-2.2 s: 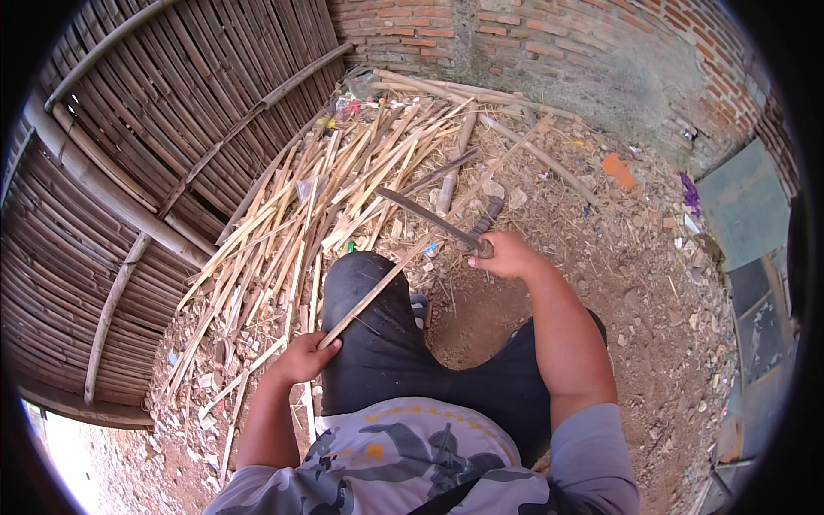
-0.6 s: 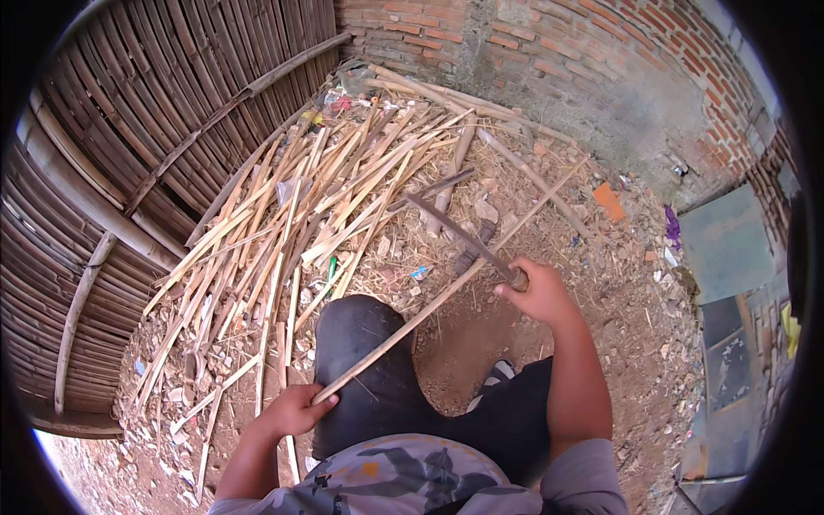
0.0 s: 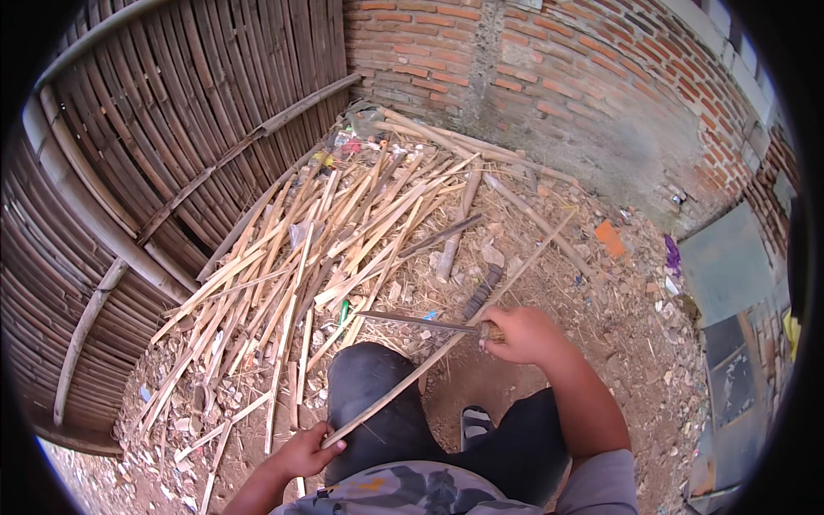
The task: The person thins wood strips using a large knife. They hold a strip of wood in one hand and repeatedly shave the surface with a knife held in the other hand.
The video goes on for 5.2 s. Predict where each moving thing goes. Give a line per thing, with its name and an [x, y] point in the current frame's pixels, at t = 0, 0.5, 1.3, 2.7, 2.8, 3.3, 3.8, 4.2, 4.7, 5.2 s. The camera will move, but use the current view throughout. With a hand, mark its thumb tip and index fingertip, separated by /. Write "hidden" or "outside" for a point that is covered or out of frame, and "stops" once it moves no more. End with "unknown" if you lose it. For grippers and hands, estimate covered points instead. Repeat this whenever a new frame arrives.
large knife with wooden handle: [431, 323] [428, 336] [440, 331] [430, 346] [453, 319] [456, 326] [474, 301] [440, 339] [430, 374] [424, 378]
long pale wood strip: [463, 332] [451, 335] [471, 328] [444, 327] [453, 326] [461, 315] [459, 311] [461, 316] [470, 314] [462, 317]
right hand: [487, 346]/[490, 325] [481, 356]/[482, 334] [500, 355]/[503, 337] [493, 363]/[491, 350] [500, 357]/[499, 345] [505, 359]/[505, 347] [511, 348]/[513, 338] [492, 365]/[497, 354] [490, 377]/[494, 364] [489, 382]/[489, 365]

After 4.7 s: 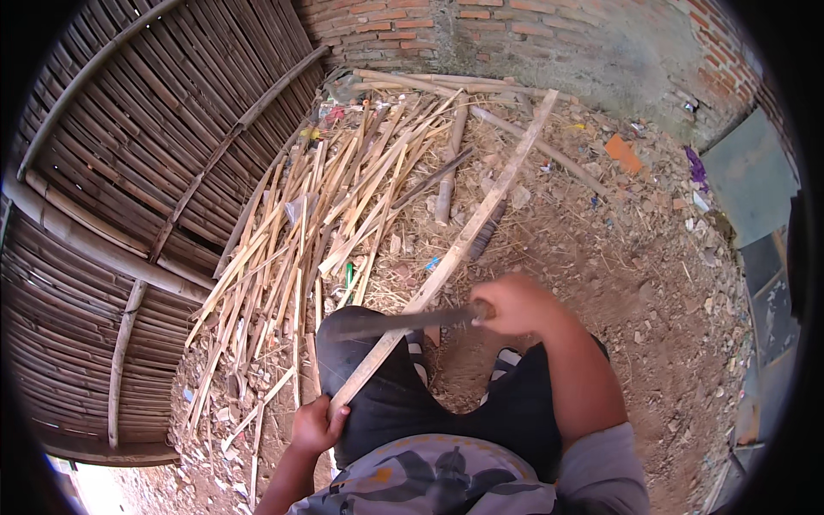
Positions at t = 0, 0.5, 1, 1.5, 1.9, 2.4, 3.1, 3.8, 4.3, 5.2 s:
large knife with wooden handle: [412, 321] [405, 326] [413, 295] [429, 276] [467, 229] [449, 255] [465, 233] [455, 238] [472, 224] [409, 324]
long pale wood strip: [458, 250] [449, 255] [454, 254] [460, 270] stops
right hand: [480, 317]/[484, 302] [479, 323]/[478, 304] [479, 316]/[483, 298] [488, 309]/[493, 289] [502, 289]/[512, 272] [498, 301]/[504, 284] [504, 289]/[510, 272] [496, 292]/[501, 270] [504, 282]/[513, 267] [479, 326]/[486, 306]

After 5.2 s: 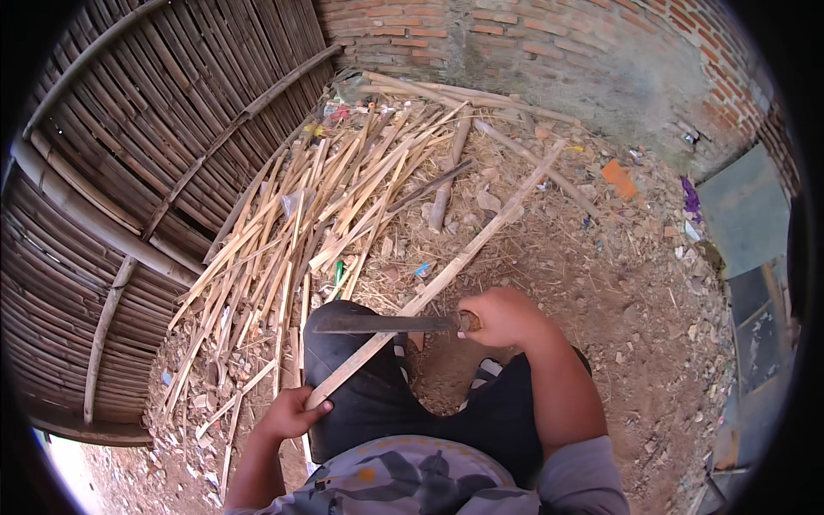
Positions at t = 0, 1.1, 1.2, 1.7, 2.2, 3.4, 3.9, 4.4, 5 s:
large knife with wooden handle: [397, 324] [416, 290] [399, 328] [424, 279] [463, 234] [452, 246] [459, 244] stops
right hand: [466, 332]/[474, 313] [475, 322]/[484, 304] [465, 335]/[473, 316] [478, 317]/[487, 297] [493, 294]/[503, 280] [485, 303]/[493, 286] [490, 299]/[496, 281] stops

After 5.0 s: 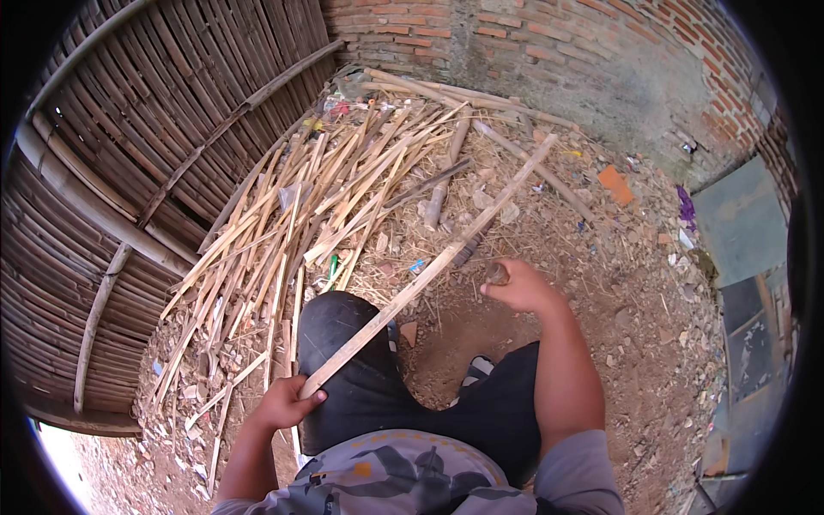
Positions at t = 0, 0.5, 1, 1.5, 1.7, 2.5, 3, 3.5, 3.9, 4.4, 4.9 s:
large knife with wooden handle: [457, 241] [456, 242] [406, 287] [406, 290] [444, 246] [483, 221] [452, 247] [404, 299] [444, 251] [504, 213] [489, 223]
right hand: [482, 290]/[492, 279] [475, 294]/[486, 283] [458, 319]/[468, 298] [458, 328]/[462, 300] [476, 299]/[485, 276] [492, 283]/[504, 269] [485, 300]/[491, 282] [462, 324]/[463, 297] [470, 304]/[478, 286] [498, 274]/[504, 266] [492, 278]/[498, 265]

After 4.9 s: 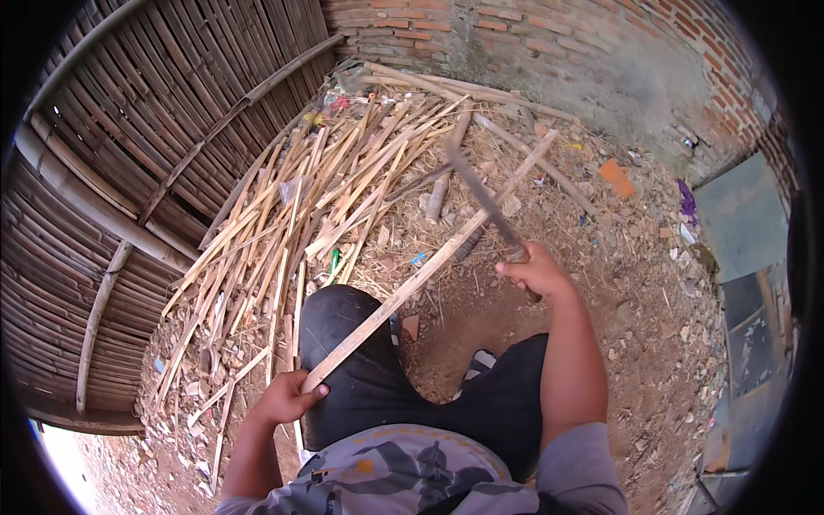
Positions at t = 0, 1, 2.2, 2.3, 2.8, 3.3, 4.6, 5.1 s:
large knife with wooden handle: [493, 215] [464, 240] [472, 237] [424, 265] [456, 235] [465, 226] [419, 259] [481, 220]
right hand: [496, 270]/[502, 257] [475, 296]/[487, 288] [483, 291]/[489, 287] [468, 308]/[475, 296] [482, 280]/[487, 264] [484, 271]/[490, 252] [461, 300]/[468, 280] [484, 272]/[491, 263]

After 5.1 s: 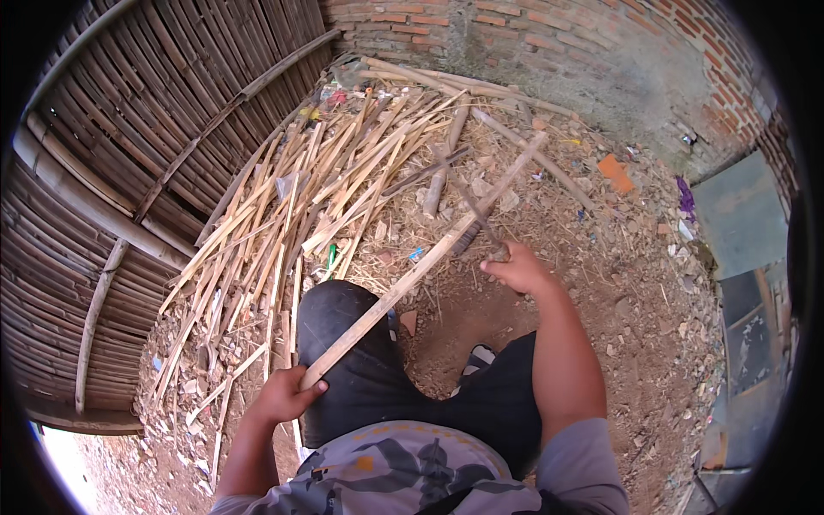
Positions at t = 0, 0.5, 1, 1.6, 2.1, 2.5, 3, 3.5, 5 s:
large knife with wooden handle: [479, 215] [476, 222] [442, 235] [448, 229] [432, 249] [390, 279] [427, 244] [461, 228] [407, 263]
right hand: [482, 266]/[489, 258] [483, 267]/[490, 253] [465, 279]/[471, 263] [464, 270]/[470, 256] [463, 287]/[466, 267] [449, 309]/[452, 283] [465, 289]/[472, 269] [484, 273]/[492, 256] [463, 299]/[464, 276]

